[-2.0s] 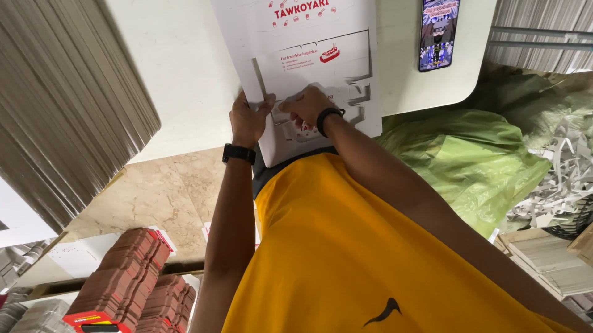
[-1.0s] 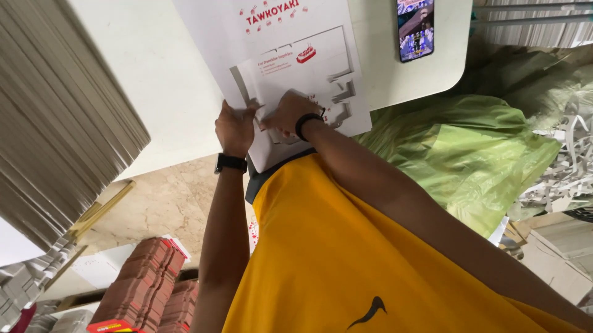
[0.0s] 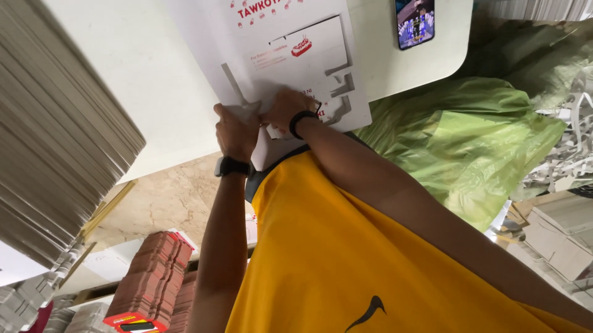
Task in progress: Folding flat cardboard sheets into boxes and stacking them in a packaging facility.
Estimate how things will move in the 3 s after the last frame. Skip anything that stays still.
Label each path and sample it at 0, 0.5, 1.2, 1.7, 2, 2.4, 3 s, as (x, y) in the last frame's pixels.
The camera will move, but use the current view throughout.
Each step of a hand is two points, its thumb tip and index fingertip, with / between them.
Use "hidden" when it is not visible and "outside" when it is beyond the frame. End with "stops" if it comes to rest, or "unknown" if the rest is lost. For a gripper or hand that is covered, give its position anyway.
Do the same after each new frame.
white die-cut Tawkoyaki cardboard sheets: (271, 31) (277, 32) (272, 22) (259, 54) (256, 62) (208, 166) (268, 86)
small white Tawkoyaki box blanks: (293, 80) (293, 80) (286, 77) (284, 94) (287, 83) (288, 88) (168, 221)
left hand: (259, 115)/(230, 111) (268, 108)/(233, 107) (247, 116)/(216, 107) (240, 122)/(221, 110) (258, 146)/(255, 149) (271, 126)/(270, 136) (184, 246)/(195, 260)
right hand: (256, 122)/(275, 131) (270, 114)/(279, 127) (257, 120)/(274, 129) (301, 174)/(297, 143) (294, 155)/(290, 136) (294, 129)/(291, 114) (294, 144)/(293, 125)

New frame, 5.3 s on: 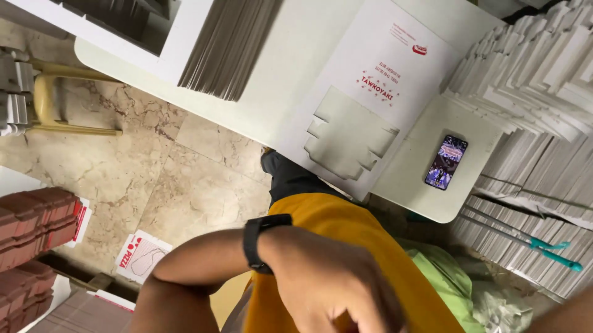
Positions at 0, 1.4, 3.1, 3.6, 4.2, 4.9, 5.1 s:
white die-cut Tawkoyaki cardboard sheets: (367, 98) (315, 131) outside (367, 124) (425, 43) (410, 48) (408, 53)
left hand: (347, 317)/(345, 330) (267, 244)/(262, 233) (286, 199)/(284, 181) (311, 150)/(307, 139) (314, 126)/(297, 111) (300, 135)/(295, 116) (301, 135)/(295, 116)
right hand: (589, 176)/(583, 181) (342, 172)/(346, 161) unknown

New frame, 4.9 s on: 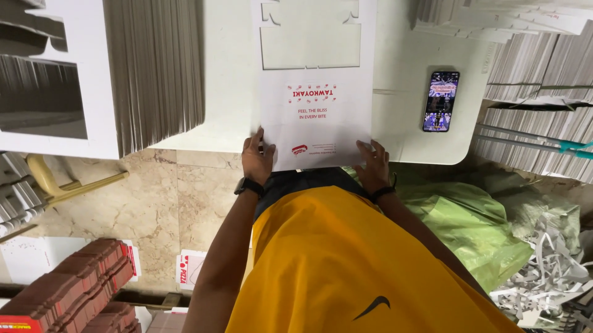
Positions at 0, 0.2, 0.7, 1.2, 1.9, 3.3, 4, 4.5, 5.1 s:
left hand: (272, 147)/(260, 130) (272, 146)/(260, 130) (273, 147)/(259, 131) (274, 147)/(260, 131) (274, 146)/(260, 131) (277, 142)/(265, 137) (276, 148)/(262, 148) (279, 149)/(269, 155) (245, 146)/(252, 147)
right hand: (353, 168)/(357, 143) (354, 167)/(358, 143) (355, 166)/(358, 143) (355, 166)/(359, 143) (355, 166)/(359, 142) (277, 153)/(291, 162) (275, 144)/(284, 151) (284, 142)/(286, 151) (285, 136)/(294, 150)

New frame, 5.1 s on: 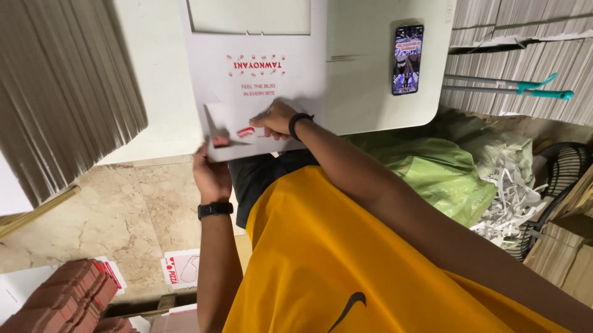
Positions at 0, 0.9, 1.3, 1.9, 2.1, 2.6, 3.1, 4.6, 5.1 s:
white die-cut Tawkoyaki cardboard sheets: (256, 39) (250, 42) (238, 50) (248, 65) (250, 65) (247, 63) (250, 65) (260, 66) (259, 65)
left hand: (208, 143)/(216, 142) (199, 154)/(219, 152) (219, 175)/(206, 180) (312, 147)/(313, 88) (314, 147)/(312, 87) (299, 131)/(291, 92) (220, 101)/(202, 104) (225, 110)/(218, 111) (223, 112)/(209, 109)
right hand: (251, 123)/(265, 136) (244, 131)/(258, 136) (323, 118)/(326, 128) (330, 135)/(324, 141) (325, 134)/(321, 142) (329, 138)/(333, 143) (329, 134)/(336, 114) (230, 104)/(243, 113) (238, 100)/(245, 111)

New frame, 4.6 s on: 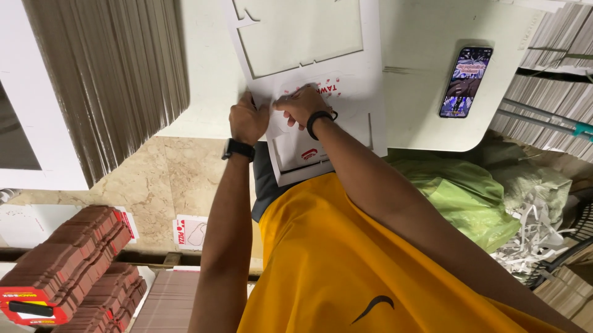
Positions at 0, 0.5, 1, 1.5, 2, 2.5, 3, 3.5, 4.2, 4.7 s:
left hand: (266, 106)/(259, 105) (263, 107)/(250, 101) (304, 85)/(293, 68) (301, 79)/(295, 75) (304, 84)/(298, 80) (300, 79)/(293, 75) (304, 82)/(298, 80) (288, 94)/(280, 70) (290, 109)/(294, 95) (279, 129)/(253, 109)
right hand: (276, 107)/(286, 117) (284, 103)/(288, 114) (313, 91)/(315, 109) (311, 88)/(310, 102) (311, 87)/(310, 101) (313, 86)/(312, 99) (312, 87)/(309, 99) (310, 91)/(311, 98) (301, 105)/(305, 110) (302, 95)/(305, 108)

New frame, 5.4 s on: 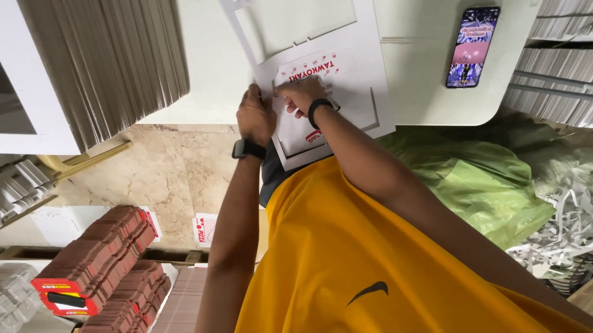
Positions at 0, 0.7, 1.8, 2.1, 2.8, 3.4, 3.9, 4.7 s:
white die-cut Tawkoyaki cardboard sheets: (304, 44) (302, 44) (304, 41) (302, 44) (305, 38) (291, 41) stops
left hand: (269, 99)/(264, 96) (264, 107)/(258, 105) (265, 106)/(257, 105) (278, 111)/(266, 104) (283, 120)/(269, 112) (254, 122)/(249, 117) (260, 120)/(243, 105) (339, 68)/(279, 35)
right hand: (277, 90)/(282, 102) (274, 104)/(286, 114) (275, 104)/(286, 114) (285, 101)/(286, 107) (295, 126)/(307, 134) (363, 71)/(374, 56) (357, 55)/(367, 55) (348, 63)/(364, 74)

